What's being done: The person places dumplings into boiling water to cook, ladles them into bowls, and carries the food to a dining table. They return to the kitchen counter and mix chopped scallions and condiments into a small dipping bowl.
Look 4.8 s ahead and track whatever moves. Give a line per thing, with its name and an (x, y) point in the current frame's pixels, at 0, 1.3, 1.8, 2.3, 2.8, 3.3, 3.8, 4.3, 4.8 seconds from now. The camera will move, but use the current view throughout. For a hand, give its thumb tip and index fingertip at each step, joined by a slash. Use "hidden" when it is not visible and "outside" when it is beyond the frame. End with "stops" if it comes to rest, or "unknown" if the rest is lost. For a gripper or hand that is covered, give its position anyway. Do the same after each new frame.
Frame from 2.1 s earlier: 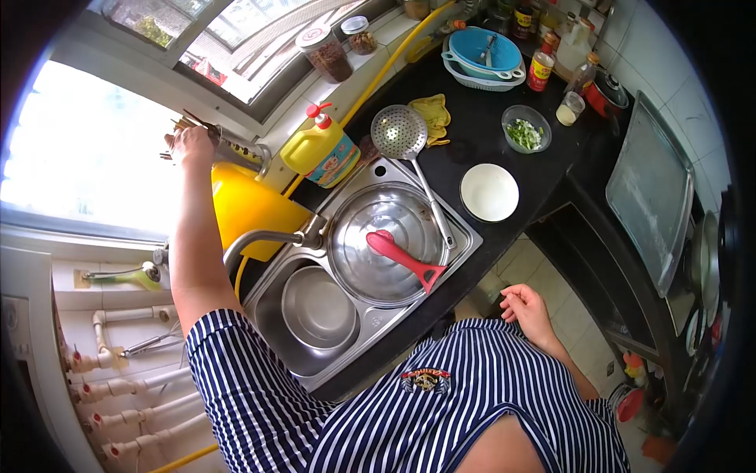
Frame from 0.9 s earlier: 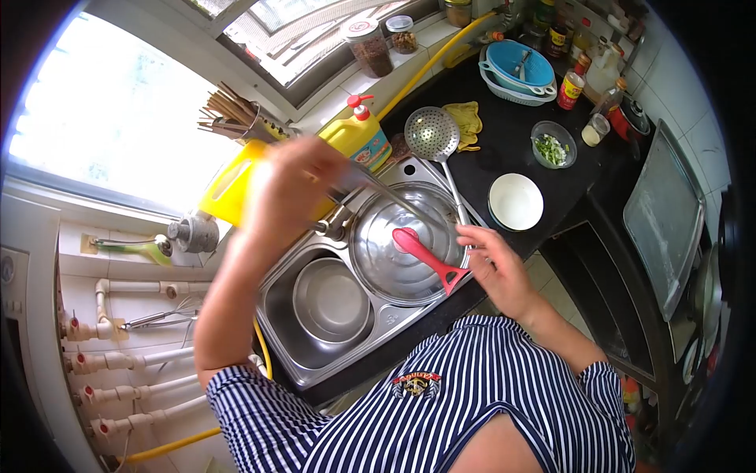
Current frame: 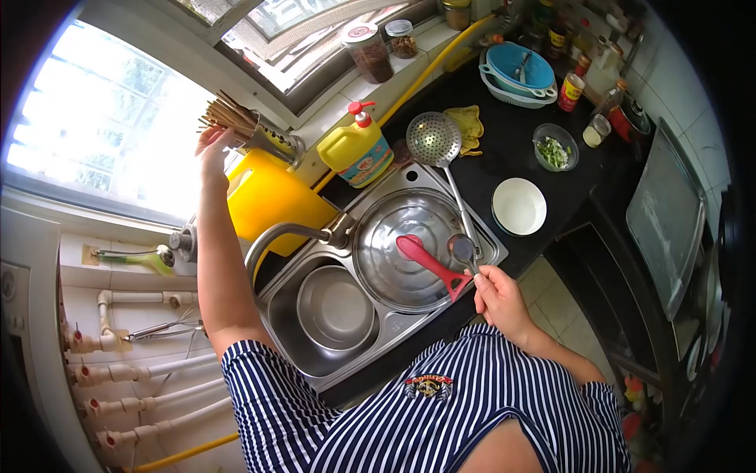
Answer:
steel soup spoon: (465, 253) hidden (475, 254) (475, 255) (474, 256) (481, 255) (482, 252) (578, 273) (652, 389)
pair of wooden chopsticks: hidden (188, 146) (202, 188) (199, 167) (234, 160) (213, 149) (286, 166) (497, 240) (671, 380)
pair of wooden chopsticks: hidden hidden hidden hidden hidden hidden hidden (494, 242) (669, 382)
left hand: (229, 126)/(222, 124) (197, 134)/(194, 123) (197, 146)/(193, 143) (202, 123)/(200, 128) (218, 103)/(224, 112) (213, 98)/(211, 102) (173, 101)/(175, 98) (515, 72)/(522, 98) (692, 368)/(691, 366)

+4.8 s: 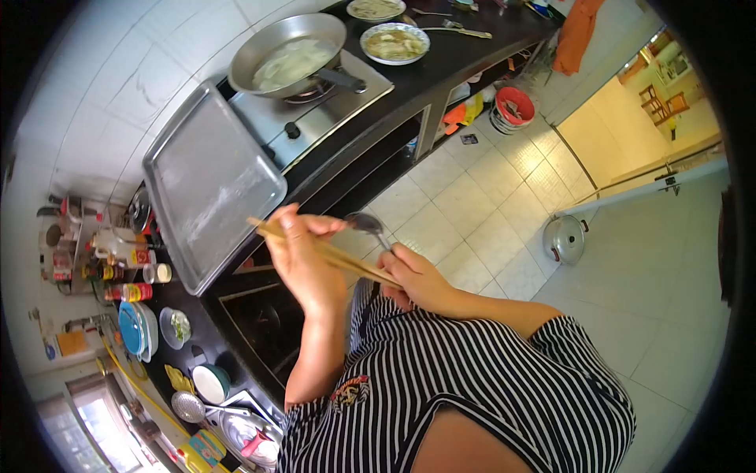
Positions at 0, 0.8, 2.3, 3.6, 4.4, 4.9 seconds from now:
steel soup spoon: (376, 232) (448, 47) outside (436, 3) (436, 3) (454, 11)
pair of wooden chopsticks: (325, 250) (428, 63) (411, 23) (397, 22) (401, 42) (413, 46)
pair of wooden chopsticks: (328, 255) (423, 68) (440, 48) (410, 87) (396, 74) (401, 79)
blue-patterned bowl of dumplings: (395, 44) (395, 44) (395, 44) (395, 44) (406, 47) (417, 51)
left hand: (285, 218)/(294, 206) (430, 57)/(436, 58) (429, 39)/(424, 41) (408, 76)/(403, 80) (398, 63)/(389, 68) (400, 67)/(391, 73)
right hand: (385, 259)/(378, 271) (463, 74)/(461, 84) (446, 23)/(449, 25) (418, 15)/(419, 14) (426, 32)/(426, 38) (438, 35)/(437, 38)

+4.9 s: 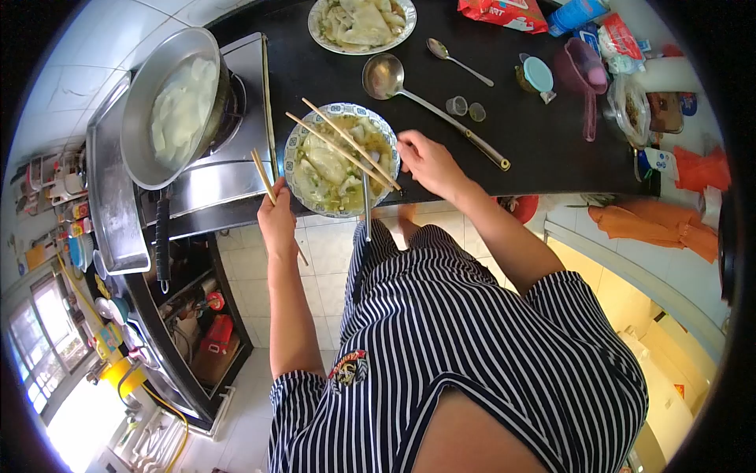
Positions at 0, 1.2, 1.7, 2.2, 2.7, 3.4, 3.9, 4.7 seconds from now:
steel soup spoon: (367, 203) (429, 222) (532, 212) (577, 240) (526, 281) (616, 333) (645, 327) (688, 279)
pair of wooden chopsticks: (346, 144) (415, 156) (507, 165) (569, 211) (532, 277) (615, 327) (642, 324) (686, 279)
pair of wooden chopsticks: (279, 207) (326, 168) (429, 141) (539, 171) (536, 254) (624, 301) (648, 297) (686, 256)
blue-patterned bowl of dumplings: (341, 160) (406, 166) (502, 169) (568, 211) (532, 275) (616, 326) (644, 321) (687, 275)
left hand: (286, 190)/(284, 180) (337, 167)/(343, 167) (439, 152)/(437, 156) (540, 183)/(536, 181) (533, 255)/(529, 255) (622, 304)/(618, 303) (647, 300)/(643, 298) (686, 258)/(682, 257)
right hand: (396, 149)/(399, 145) (453, 175)/(446, 160) (535, 194)/(527, 176) (575, 235)/(574, 224) (526, 287)/(528, 283) (606, 336)/(607, 332) (633, 334)/(633, 329) (680, 289)/(679, 285)

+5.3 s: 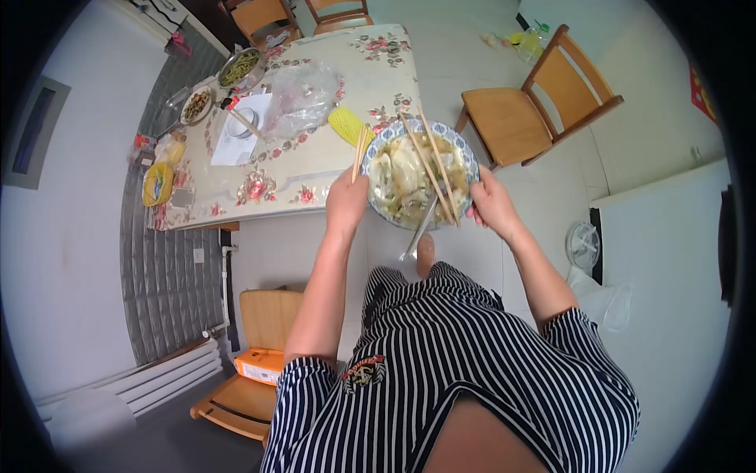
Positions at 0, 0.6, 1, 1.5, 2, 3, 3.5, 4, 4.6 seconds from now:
steel soup spoon: (422, 227) (381, 82) (361, 70) (342, 51) stops
pair of wooden chopsticks: (432, 167) (386, 51) (367, 45) (351, 33) stops
pair of wooden chopsticks: (357, 166) (338, 78) (326, 73) (283, 68) (265, 161) (200, 186) hidden hidden (123, 191)
blue-patterned bowl of dumplings: (419, 174) (378, 58) (361, 51) (344, 37) stops
clear plastic bag: (298, 99) (298, 99) (298, 99) (298, 99) (296, 111) (253, 172) (179, 196) (163, 190) (137, 185)
yellow foam fruit net: (348, 127) (348, 127) (348, 127) (348, 127) (348, 127) (348, 127) (348, 127) (348, 127) (381, 138)
left hand: (361, 177)/(366, 180) (341, 74)/(346, 78) (332, 63)/(332, 70) (281, 36)/(288, 41) (277, 153)/(261, 162) (216, 186)/(217, 174) (177, 195)/(173, 191) (176, 195)/(176, 197) (128, 192)/(128, 189)
right hand: (476, 178)/(463, 170) (421, 62)/(415, 61) (396, 52)/(392, 53) (396, 63)/(403, 78) (320, 113)/(332, 102) (264, 165)/(254, 162) (196, 200)/(191, 184) (256, 187)/(256, 184) (388, 153)/(406, 137)

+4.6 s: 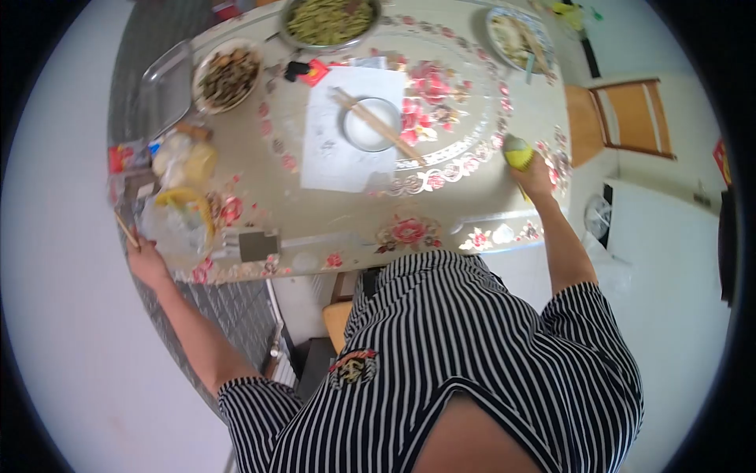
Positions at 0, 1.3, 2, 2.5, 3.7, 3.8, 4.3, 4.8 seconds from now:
pair of wooden chopsticks: (130, 234) hidden (235, 129) (230, 139) (270, 208) (267, 211) (256, 198) (229, 208)
yellow foam fruit net: (519, 160) (193, 233) stops
white sheet of paper: (352, 130) (352, 130) (336, 153) (320, 158) (314, 163) (313, 166) (296, 172) (279, 168)
small white bowl: (372, 124) (372, 124) (356, 154) (340, 162) (327, 169) (328, 170) (309, 174) (287, 166)
pair of wooden chopsticks: (378, 125) (378, 125) (356, 151) (340, 160) (331, 169) (331, 169) (314, 169) (293, 164)
plate of stir-fried vegetables: (229, 76) (229, 76) (231, 75) (239, 81) (473, 109) stops
steel bowl of edamame: (330, 19) (330, 19) (330, 19) (330, 19) (330, 19) (330, 19) (331, 15) (367, 64)
left hand: (141, 233)/(136, 226) (273, 267)/(276, 256) (228, 107)/(229, 108) (232, 118)/(226, 121) (276, 191)/(270, 185) (271, 192)/(261, 189) (272, 190)/(262, 200) (231, 193)/(227, 190)
right hand: (512, 168)/(527, 153) (367, 96)/(357, 83) (384, 147)/(380, 138) (332, 99)/(333, 99) (507, 149)/(502, 149) (509, 140)/(504, 142) (350, 34)/(345, 45) (391, 96)/(381, 100)

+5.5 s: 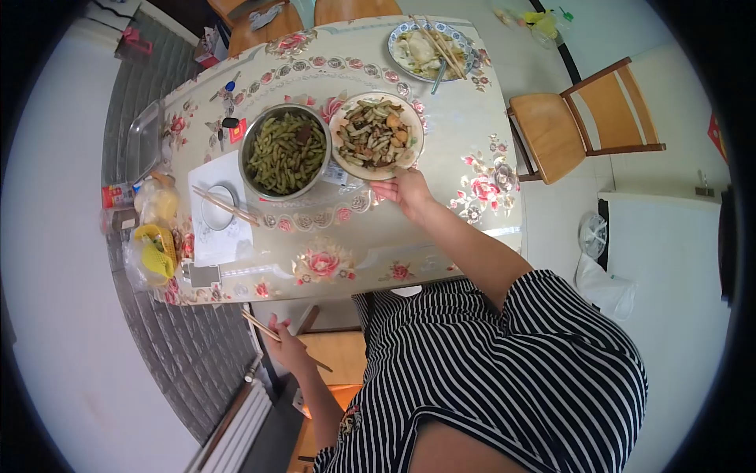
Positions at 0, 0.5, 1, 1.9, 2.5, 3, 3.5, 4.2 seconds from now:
pair of wooden chopsticks: (285, 339) (357, 377) (413, 393) hidden hidden hidden hidden hidden
left hand: (278, 324)/(275, 315) (341, 371)/(345, 348) (425, 414)/(411, 403) (507, 374)/(501, 371) (501, 429)/(497, 427) (529, 411)/(529, 407) (489, 471)/(493, 466) outside
right hand: (399, 165)/(389, 167) (396, 282)/(396, 286) (441, 394)/(446, 393) (391, 276)/(386, 261) (465, 432)/(449, 420) (418, 468)/(412, 465) outside outside

